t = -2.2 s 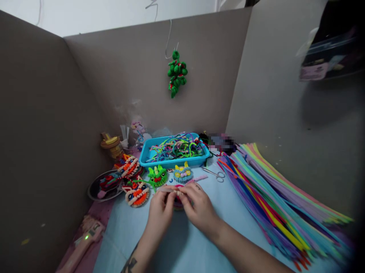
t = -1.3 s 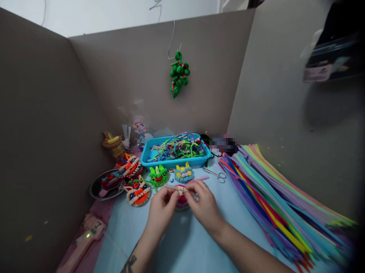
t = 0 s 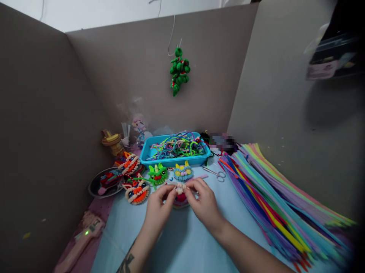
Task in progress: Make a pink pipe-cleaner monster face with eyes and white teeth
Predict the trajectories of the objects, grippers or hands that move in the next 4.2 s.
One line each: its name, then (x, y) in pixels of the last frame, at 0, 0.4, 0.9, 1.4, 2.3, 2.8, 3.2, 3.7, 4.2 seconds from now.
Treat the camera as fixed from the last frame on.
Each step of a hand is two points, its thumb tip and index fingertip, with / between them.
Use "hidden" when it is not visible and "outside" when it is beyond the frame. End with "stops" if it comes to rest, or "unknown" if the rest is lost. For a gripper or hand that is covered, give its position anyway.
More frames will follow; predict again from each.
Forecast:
left hand: (176, 191)/(179, 191) (178, 191)/(178, 193) (175, 189)/(177, 193) (175, 190)/(178, 190) (178, 195)/(178, 201) (177, 193)/(178, 195) (173, 191)/(176, 193) (177, 192)/(179, 191) (180, 193)/(180, 196)
right hand: (186, 188)/(184, 191) (187, 191)/(184, 194) (182, 194)/(178, 193) (183, 190)/(183, 197) (188, 195)/(187, 202) (187, 194)/(185, 199) (181, 197)/(175, 197) (187, 188)/(184, 191) (188, 192)/(183, 194)

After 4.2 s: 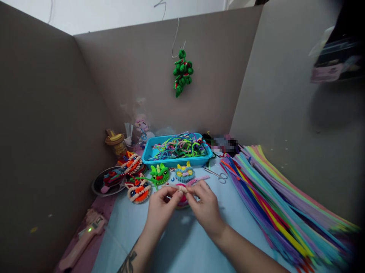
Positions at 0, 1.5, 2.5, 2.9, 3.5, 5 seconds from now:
left hand: (181, 193)/(182, 196) (179, 190)/(180, 199) (177, 191)/(179, 192) (178, 192)/(181, 198) (181, 192)/(181, 200) (176, 186)/(178, 198)

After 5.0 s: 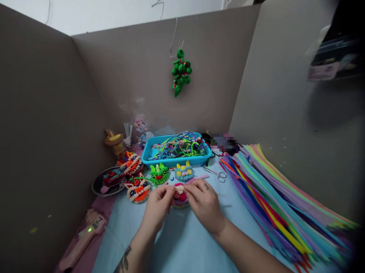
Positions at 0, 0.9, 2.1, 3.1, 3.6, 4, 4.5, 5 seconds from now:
cream pipe cleaner coiled on a clear stick: (179, 189) (178, 189) (178, 194) (177, 193) (176, 191) (175, 192) (177, 189) (158, 184)
left hand: (175, 186)/(177, 197) (168, 186)/(170, 187) (171, 190)/(173, 191) (171, 188)/(172, 190) (168, 185)/(167, 187) (168, 187)/(168, 189) (171, 187)/(171, 189) (154, 179)/(152, 178)
right hand: (187, 190)/(182, 190) (189, 193)/(185, 193) (180, 197)/(181, 201) (179, 196)/(178, 199) (180, 195)/(179, 194) (179, 196)/(177, 199) (183, 191)/(182, 198) (187, 173)/(184, 172)

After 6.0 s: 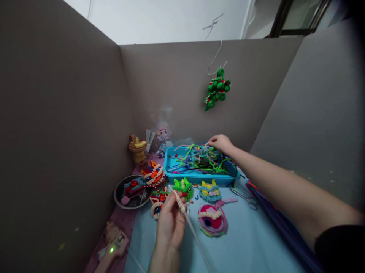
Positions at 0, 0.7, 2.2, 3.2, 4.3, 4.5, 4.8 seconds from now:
cream pipe cleaner coiled on a clear stick: (181, 203) (170, 202) (191, 210) (172, 205) (205, 216) stops
long cream pipe cleaner: hidden (188, 138) (192, 191) (182, 195) (200, 204) (195, 213) (186, 208)
tangle of colorful pipe-cleaner scraps: (204, 160) (204, 155) (203, 162) (202, 163) (221, 164) stops
left hand: (175, 195)/(176, 193) (165, 191)/(165, 190) (187, 198)/(189, 196) (164, 195)/(166, 190) (223, 216)/(211, 203) (224, 217)/(216, 214) (222, 218)/(215, 215)
right hand: (208, 143)/(209, 143) (209, 132)/(209, 133) (197, 188)/(189, 183) (208, 181)/(202, 180) (228, 217)/(224, 212) (226, 220)/(223, 212) (227, 217)/(225, 216)

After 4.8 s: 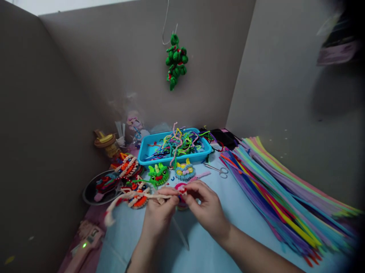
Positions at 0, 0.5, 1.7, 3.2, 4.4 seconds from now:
cream pipe cleaner coiled on a clear stick: (161, 200) (161, 200) (157, 200) (148, 196) (144, 197)
long cream pipe cleaner: (143, 195) (144, 191) (144, 192) (140, 191) (131, 191)
small metal scissors: (218, 170) (218, 170) (218, 170) (211, 168) (217, 179)
left hand: (178, 196)/(174, 194) (177, 193)/(173, 191) (174, 193)/(170, 191) (163, 188)/(158, 186) (155, 189)/(152, 185)
right hand: (184, 194)/(183, 193) (185, 195)/(181, 191) (181, 203)/(178, 195) (218, 171)/(213, 170) (227, 181)/(224, 181)

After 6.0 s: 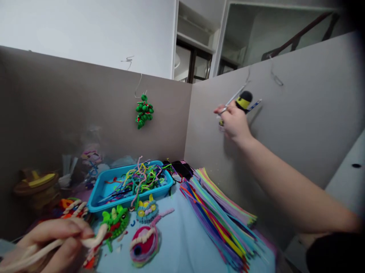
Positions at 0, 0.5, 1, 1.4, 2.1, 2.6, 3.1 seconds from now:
cream pipe cleaner coiled on a clear stick: hidden hidden (86, 226) (85, 220) (107, 212) stops
long cream pipe cleaner: hidden hidden (55, 239) (56, 234) (88, 225) (82, 218) (84, 212)
small metal scissors: hidden (288, 96) (193, 160) (126, 259) (131, 238) (133, 237) (132, 235)
black and yellow nail file: hidden (253, 108) (239, 113) (239, 113) hidden hidden hidden

